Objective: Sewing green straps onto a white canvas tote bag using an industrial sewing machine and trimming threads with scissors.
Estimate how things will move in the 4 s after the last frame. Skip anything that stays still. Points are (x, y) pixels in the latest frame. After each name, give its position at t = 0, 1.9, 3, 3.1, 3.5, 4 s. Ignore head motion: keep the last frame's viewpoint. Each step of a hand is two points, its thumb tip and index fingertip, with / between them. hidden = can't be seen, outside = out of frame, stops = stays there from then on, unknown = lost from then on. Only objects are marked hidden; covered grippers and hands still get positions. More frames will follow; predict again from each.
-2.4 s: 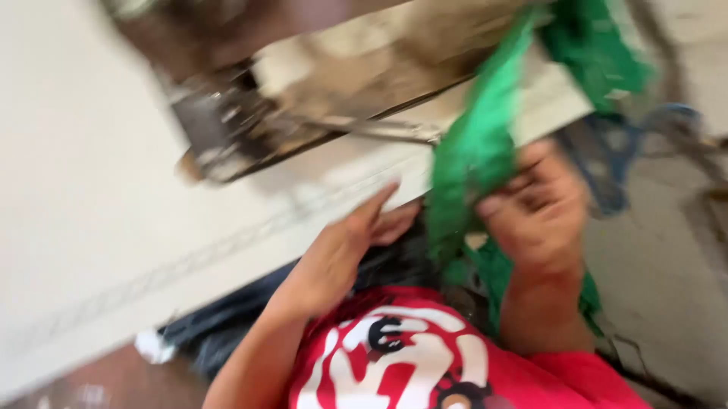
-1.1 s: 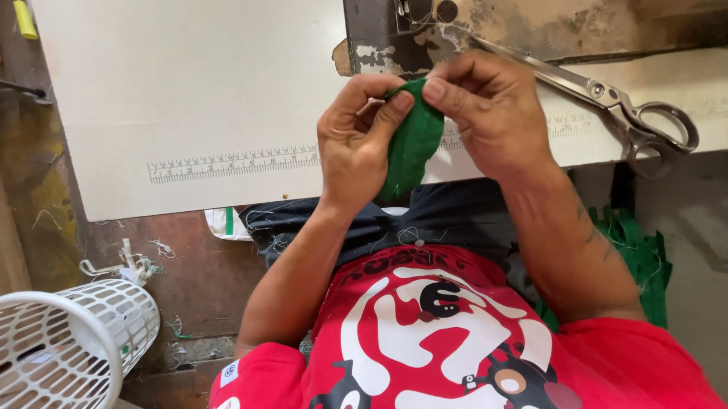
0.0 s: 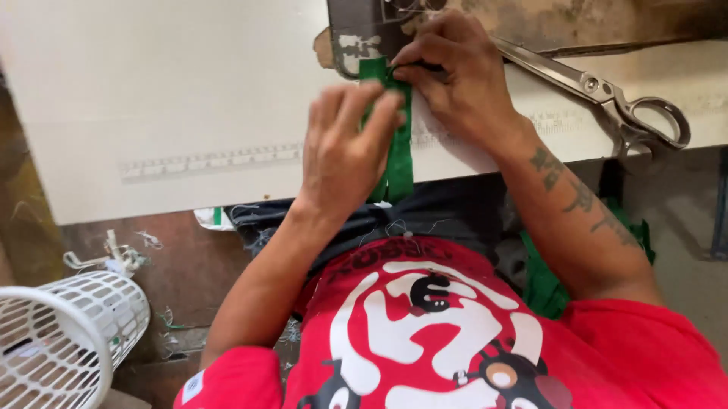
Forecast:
green fabric strap: (396, 131) (385, 125) (386, 116) (386, 116) (389, 119) (397, 105)
left hand: (401, 109)/(395, 98) (388, 95)/(372, 59) (378, 72)/(380, 54) (381, 65)/(379, 55) (373, 63)/(375, 61) (368, 43)/(376, 9)

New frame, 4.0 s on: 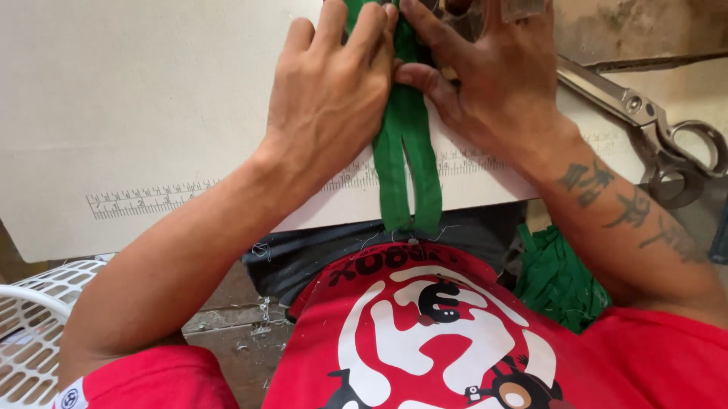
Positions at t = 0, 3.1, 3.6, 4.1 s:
green fabric strap: (406, 119) (410, 108) (397, 158) (377, 193)
left hand: (373, 45)/(383, 2) (438, 126)/(392, 32) (425, 188)/(373, 129) (406, 220)/(361, 181)

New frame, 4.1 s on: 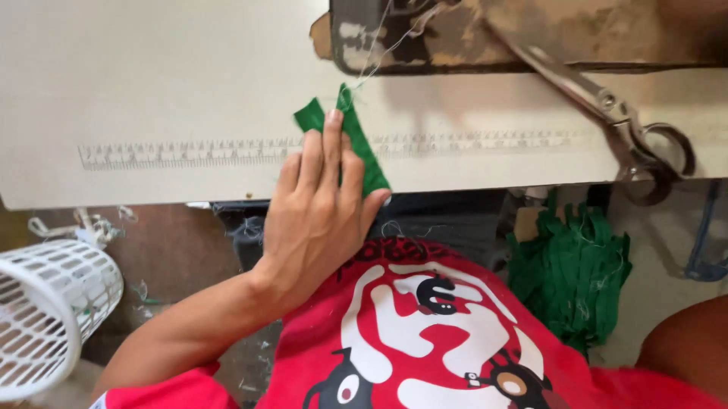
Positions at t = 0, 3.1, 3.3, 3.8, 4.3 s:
green fabric strap: (362, 159) (342, 12) (345, 23) (336, 18) (343, 22)
left hand: (388, 189)/(347, 145) (315, 1)/outside (321, 18)/(333, 8) (329, 36)/(331, 10) (341, 38)/(330, 15)

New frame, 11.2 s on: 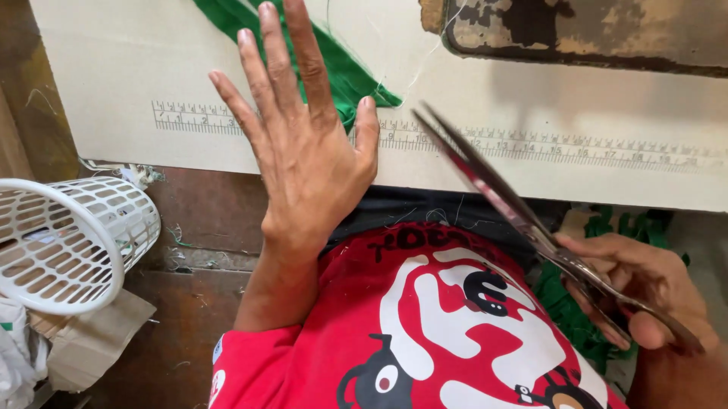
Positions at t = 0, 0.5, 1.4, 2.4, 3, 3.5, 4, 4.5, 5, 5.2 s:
green fabric strap: (324, 57) (301, 45) hidden (355, 121) (351, 121) (349, 113) (347, 111) (334, 117) (332, 112) (335, 107)
large metal scissors: (548, 248) (502, 197) (558, 221) (568, 244) (524, 234) (517, 230) (494, 212) (483, 219) (469, 205) (458, 202)
left hand: (372, 100)/(296, 16) (376, 99)/(316, 11) unknown
right hand: (637, 326)/(564, 239) (535, 301)/(525, 207) (614, 309)/(579, 215) (631, 359)/(600, 246) (575, 319)/(566, 254) (555, 320)/(554, 246) (523, 298)/(527, 230) (514, 323)/(519, 227) (514, 293)/(505, 214) (496, 302)/(497, 204)

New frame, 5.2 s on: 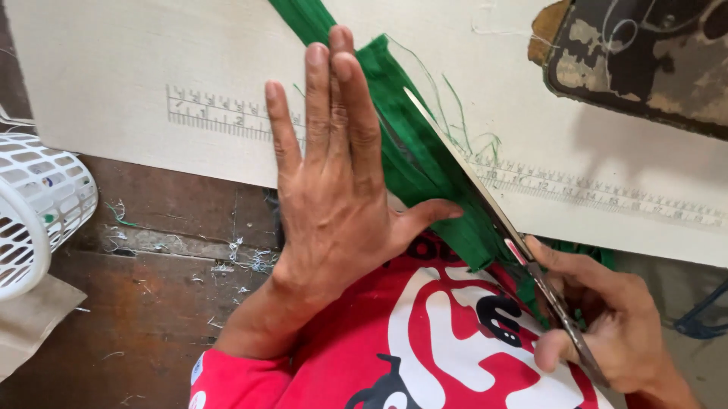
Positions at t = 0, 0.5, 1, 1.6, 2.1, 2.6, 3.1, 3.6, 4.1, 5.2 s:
green fabric strap: (398, 127) (392, 113) (336, 54) (344, 95) (372, 124) (373, 118) (378, 117) (435, 84) (440, 74) hidden
large metal scissors: (518, 248) (492, 210) (632, 224) (593, 285) (524, 276) (519, 255) (663, 257) outside outside hidden
left hand: (483, 210)/(349, 66) (484, 209)/(352, 68) (344, 132)/(318, 63) (410, 134)/(340, 18) (443, 186)/(350, 96) (450, 187)/(352, 93) (441, 167)/(335, 41) (618, 205)/(707, 132) (555, 178)/(539, 148) outside
right hand: (540, 349)/(536, 243) (500, 301)/(509, 209) (601, 338)/(634, 227) (587, 367)/(590, 260) (534, 363)/(525, 258) (531, 340)/(528, 252) (650, 342)/(663, 250) outside (607, 85)/(614, 83) (657, 70)/(707, 56)

